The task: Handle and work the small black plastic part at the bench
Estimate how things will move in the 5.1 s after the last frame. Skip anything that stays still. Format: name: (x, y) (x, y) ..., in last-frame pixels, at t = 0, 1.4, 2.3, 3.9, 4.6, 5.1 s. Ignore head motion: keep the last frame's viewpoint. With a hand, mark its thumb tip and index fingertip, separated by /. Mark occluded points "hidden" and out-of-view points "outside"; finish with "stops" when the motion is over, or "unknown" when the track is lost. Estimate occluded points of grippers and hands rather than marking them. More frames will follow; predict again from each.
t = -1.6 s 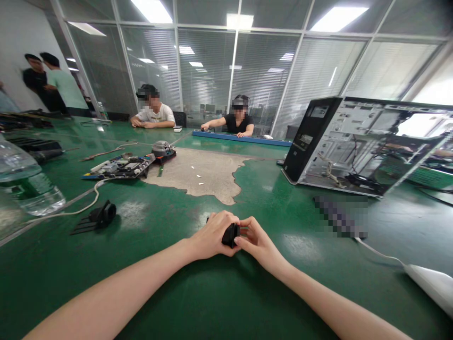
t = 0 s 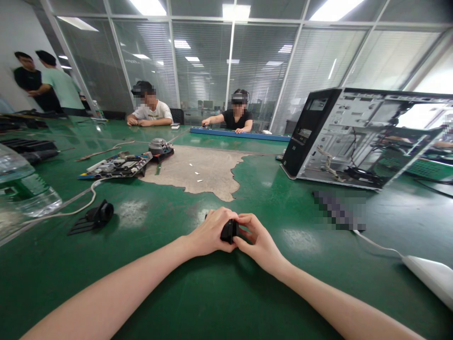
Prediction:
small black plastic part: (229, 230) (229, 230) (228, 229) (230, 228) outside (81, 291)
right hand: (235, 238)/(238, 225) (234, 238)/(239, 227) (236, 231)/(238, 223) (236, 239)/(244, 227) outside/(53, 304) (64, 329)/(98, 272)

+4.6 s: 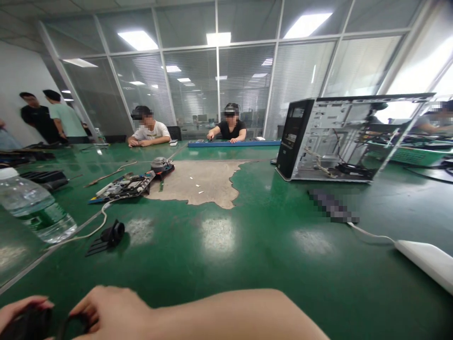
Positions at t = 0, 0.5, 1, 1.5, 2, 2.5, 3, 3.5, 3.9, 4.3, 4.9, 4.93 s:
small black plastic part: (35, 323) (108, 300) (231, 225) (234, 227) stops
right hand: outside/(85, 314) (98, 332)/(119, 284) (236, 222)/(233, 219) (239, 231)/(239, 223) (237, 232)/(238, 222) (238, 226)/(240, 225) (237, 231)/(240, 226) (238, 233)/(240, 225) (237, 228)/(240, 223) stops

